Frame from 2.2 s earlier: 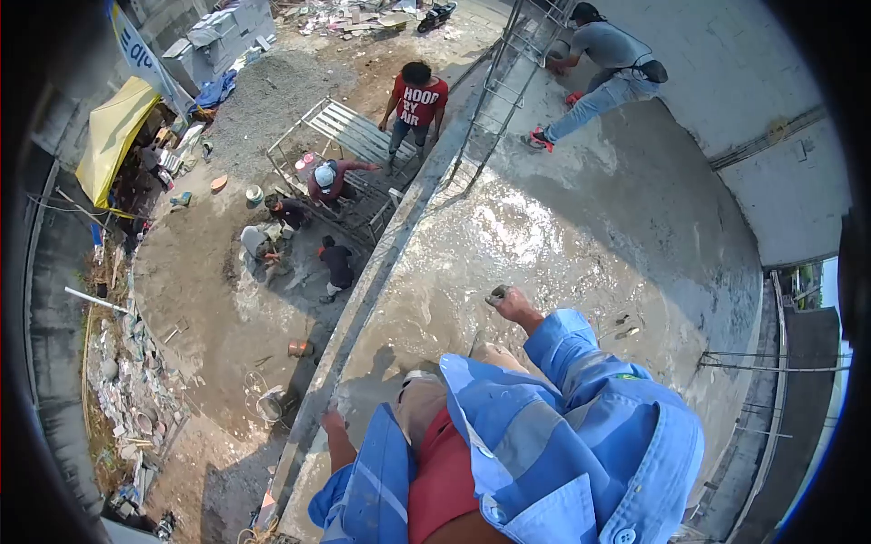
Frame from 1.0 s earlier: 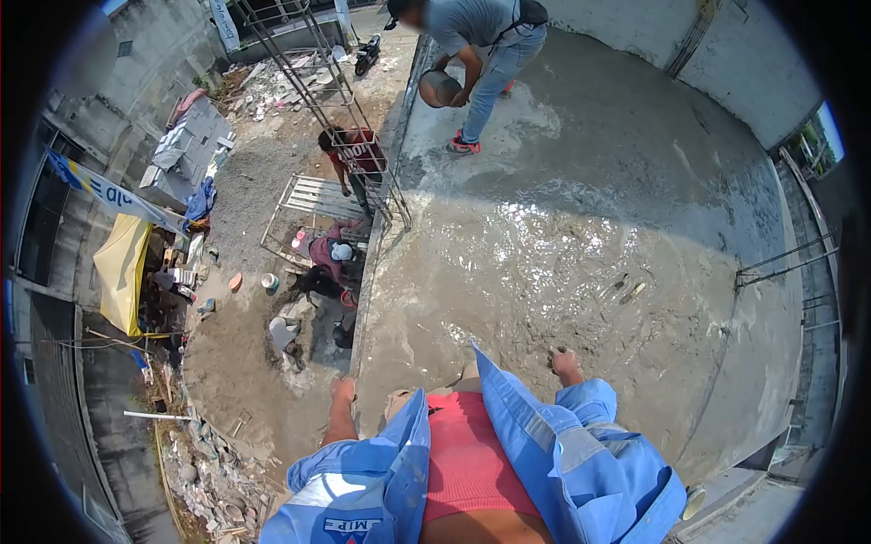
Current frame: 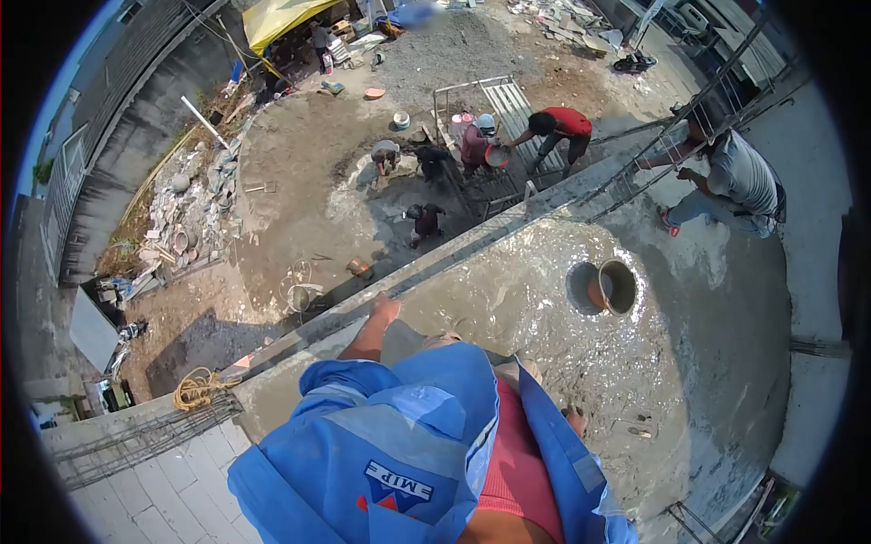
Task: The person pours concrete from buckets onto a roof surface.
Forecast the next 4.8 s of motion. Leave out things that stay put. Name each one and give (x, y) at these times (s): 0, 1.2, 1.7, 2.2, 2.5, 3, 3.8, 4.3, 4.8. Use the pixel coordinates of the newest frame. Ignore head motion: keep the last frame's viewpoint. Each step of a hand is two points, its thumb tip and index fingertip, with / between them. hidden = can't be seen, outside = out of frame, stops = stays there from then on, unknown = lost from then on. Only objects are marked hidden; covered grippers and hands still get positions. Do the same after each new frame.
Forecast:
left hand: (399, 303)/(386, 299) (402, 295)/(385, 286) (397, 293)/(382, 287) (396, 295)/(380, 291) (397, 297)/(381, 288) (394, 301)/(382, 293) (396, 298)/(381, 290) (406, 284)/(393, 278) (389, 287)/(387, 288)

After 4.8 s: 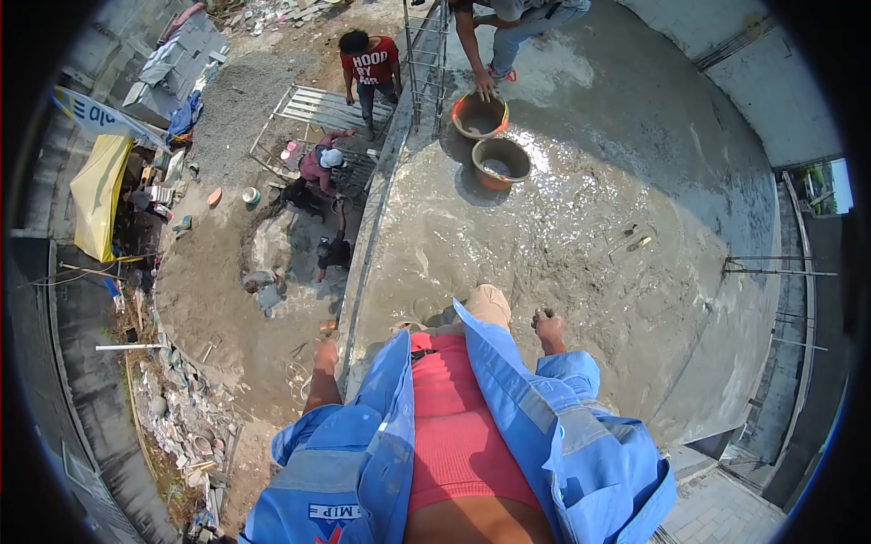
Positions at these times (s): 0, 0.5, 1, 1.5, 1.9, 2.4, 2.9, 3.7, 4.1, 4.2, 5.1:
cement-coated dull orange bucket: (501, 163) (501, 163) (501, 163) (498, 167) (465, 198) (419, 267) hidden hidden hidden hidden hidden
bright orange bucket with yellow handle: (479, 116) (479, 116) (479, 116) (480, 113) (479, 126) (434, 240) (425, 284) (429, 274) (431, 272) (430, 272) (430, 283)
left hand: (330, 344)/(332, 345) (361, 318)/(354, 321) (464, 230)/(450, 233) (494, 189)/(490, 194) (473, 219)/(466, 224) (434, 275)/(431, 281) (417, 307)/(424, 312) (422, 290)/(413, 292) (422, 287)/(414, 293) (421, 286)/(414, 294) (420, 293)/(414, 303)
right hand: (536, 309)/(535, 314) (559, 309)/(559, 312) (555, 214)/(559, 213) (504, 125)/(501, 121) (489, 116)/(488, 112) (454, 257)/(448, 249) (435, 313)/(434, 309) (499, 227)/(506, 223) (484, 208)/(489, 204) (485, 200)/(491, 197) (607, 98)/(616, 102)

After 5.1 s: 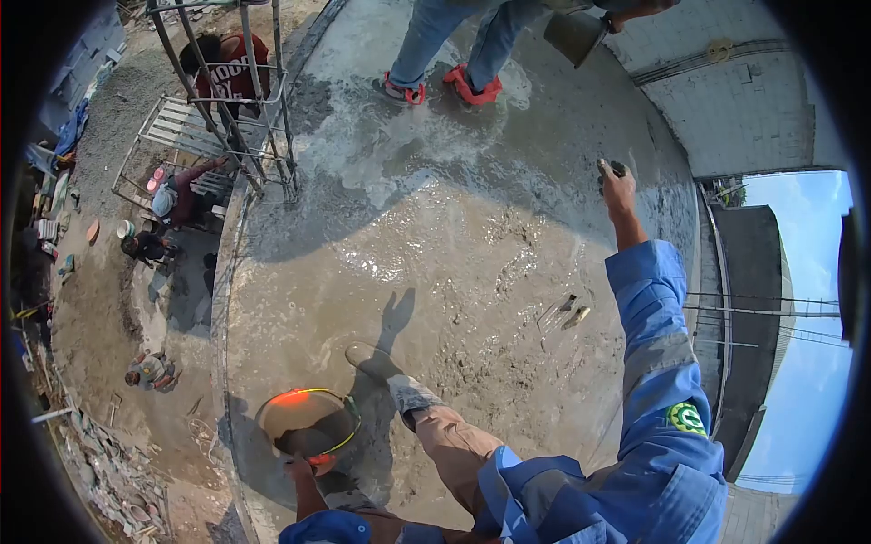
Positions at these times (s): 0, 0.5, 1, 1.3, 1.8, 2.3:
dark gray bucket with wire handle: (574, 37) (574, 37) (574, 37) (574, 37) (318, 198) (274, 432)
right hand: (599, 164)/(607, 168) (547, 143)/(558, 137) (484, 104)/(496, 93) (445, 89)/(459, 73) (350, 162)/(367, 144) (339, 367)/(337, 375)

